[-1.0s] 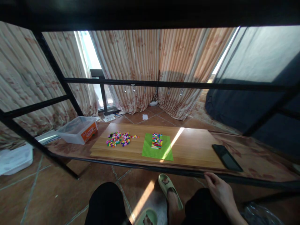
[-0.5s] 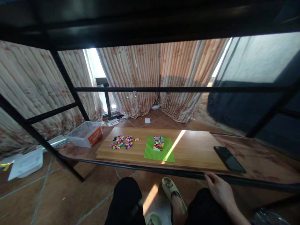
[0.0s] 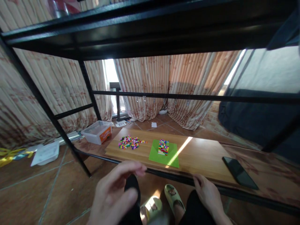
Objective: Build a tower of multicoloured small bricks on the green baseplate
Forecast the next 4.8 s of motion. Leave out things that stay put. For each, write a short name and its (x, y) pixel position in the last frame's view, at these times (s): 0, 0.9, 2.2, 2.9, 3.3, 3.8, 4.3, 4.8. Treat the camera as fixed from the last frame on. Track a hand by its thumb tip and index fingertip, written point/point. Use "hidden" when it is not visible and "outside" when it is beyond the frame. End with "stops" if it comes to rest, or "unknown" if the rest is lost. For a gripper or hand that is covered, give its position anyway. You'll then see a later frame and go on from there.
small green brick: hidden hidden hidden hidden hidden (148, 142) (155, 141) (161, 139)
left hand: (130, 182)/(132, 169) (135, 150)/(135, 145) (126, 152)/(125, 149) (129, 148)/(131, 147) (131, 146)/(132, 145) (148, 144)/(149, 143) (157, 140)/(160, 138) (159, 139)/(162, 139)
right hand: (195, 179)/(193, 178) (136, 143)/(137, 140) (137, 143)/(136, 141) (143, 146)/(142, 144) (144, 144)/(142, 142) (149, 143)/(148, 142) unknown

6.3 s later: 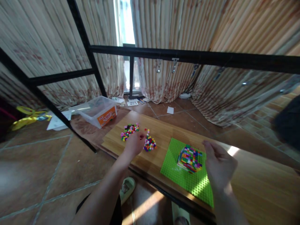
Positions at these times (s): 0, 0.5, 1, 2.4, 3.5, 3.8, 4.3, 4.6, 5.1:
small blue brick: hidden hidden hidden (206, 142) (187, 146) hidden hidden hidden hidden
left hand: (145, 138)/(147, 138) (131, 138)/(132, 137) (134, 137)/(134, 136) (171, 146)/(169, 142) (168, 146)/(169, 142) (168, 145)/(169, 142) (167, 146)/(168, 142) (168, 146)/(169, 143) (170, 147)/(170, 144)
right hand: (207, 143)/(205, 142) (189, 147)/(188, 143) (184, 147)/(182, 143) (208, 143)/(208, 140) (190, 147)/(186, 145) (189, 146)/(187, 145) (186, 146)/(187, 143) (186, 146)/(186, 143) (183, 150)/(181, 146)

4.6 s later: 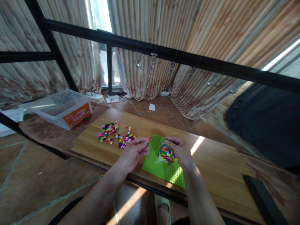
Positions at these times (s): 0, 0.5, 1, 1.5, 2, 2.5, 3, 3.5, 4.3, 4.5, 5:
small green brick: (148, 144) (150, 145) (151, 145) (150, 146) (152, 145) (171, 142) (170, 141) (169, 141) (170, 141) (170, 141) hidden
left hand: (149, 143)/(149, 140) (151, 144)/(151, 141) (152, 145)/(152, 144) (150, 146)/(150, 143) (151, 146)/(151, 144) (151, 148)/(151, 145) (152, 149)/(151, 146) (152, 150)/(151, 147) (153, 150)/(153, 149) (153, 150)/(154, 147) (158, 151)/(157, 145)
right hand: (165, 141)/(166, 138) (162, 145)/(161, 142) (153, 148)/(151, 145) (152, 148)/(149, 144) (155, 148)/(152, 145) (176, 141)/(173, 141) (173, 141)/(169, 141) (172, 140)/(169, 140) (172, 141)/(168, 140) (180, 139)/(176, 137) (159, 148)/(153, 145)

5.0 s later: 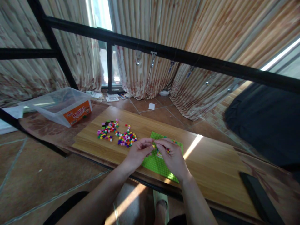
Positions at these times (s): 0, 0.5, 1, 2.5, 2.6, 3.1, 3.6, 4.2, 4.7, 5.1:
left hand: (157, 147)/(156, 143) (155, 147)/(155, 141) (156, 147)/(156, 141) (165, 160)/(162, 147) (165, 161)/(162, 147) (165, 161)/(163, 148) (162, 159)/(161, 147) (135, 143)/(137, 142) (140, 142)/(141, 142) (154, 144)/(153, 147)
right hand: (158, 145)/(152, 142) (156, 149)/(154, 148) (156, 151)/(155, 149) (174, 139)/(171, 139) (173, 139)/(170, 139) (172, 139)/(169, 139) (171, 139)/(169, 139) (180, 139)/(177, 138) (181, 138)/(178, 136) (153, 149)/(149, 142)

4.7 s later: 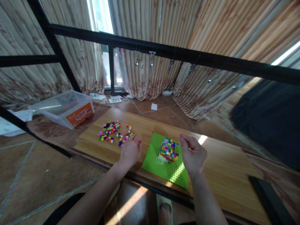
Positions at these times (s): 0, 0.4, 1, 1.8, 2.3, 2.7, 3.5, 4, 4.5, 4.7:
small orange brick: hidden hidden (179, 138) (173, 140) (173, 140) (174, 141) hidden hidden hidden hidden
left hand: (140, 143)/(142, 144) (153, 146)/(153, 149) (154, 148)/(154, 150) (154, 148)/(153, 150) (153, 149)/(153, 150) (153, 149)/(153, 151) (145, 143)/(144, 144) (133, 145)/(134, 143) (132, 142)/(130, 136) (132, 143)/(128, 134)
right hand: (182, 139)/(179, 137) (153, 151)/(149, 144) (179, 141)/(178, 139) (174, 141)/(173, 140) (174, 140)/(172, 140) (174, 140)/(172, 140) (176, 140)/(174, 139) (182, 139)/(180, 138) (184, 139)/(180, 138) (179, 141)/(175, 138)

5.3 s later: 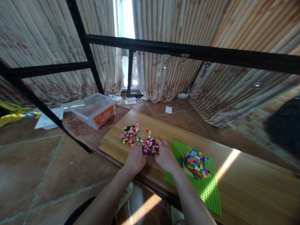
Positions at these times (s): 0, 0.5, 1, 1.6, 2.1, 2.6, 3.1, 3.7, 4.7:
handful of small mixed-colour bricks: (150, 149) (151, 150) (153, 151) (156, 151) (155, 151) (150, 150) (152, 147) (150, 150) (163, 157)
small pink brick: hidden hidden hidden hidden hidden hidden (161, 143) (173, 148) (222, 151)
left hand: (144, 156)/(145, 149) (146, 154)/(148, 147) (147, 156)/(151, 148) (152, 154)/(155, 150) (151, 156)/(156, 148) (152, 158)/(159, 148) (152, 156)/(155, 142) (151, 141)/(154, 144) (171, 152)/(170, 153)
right hand: (158, 156)/(155, 141) (155, 156)/(151, 145) (156, 158)/(152, 146) (159, 156)/(155, 149) (157, 155)/(153, 150) (154, 153)/(150, 147) (163, 144)/(162, 140) (176, 147)/(176, 143) (225, 155)/(224, 150)

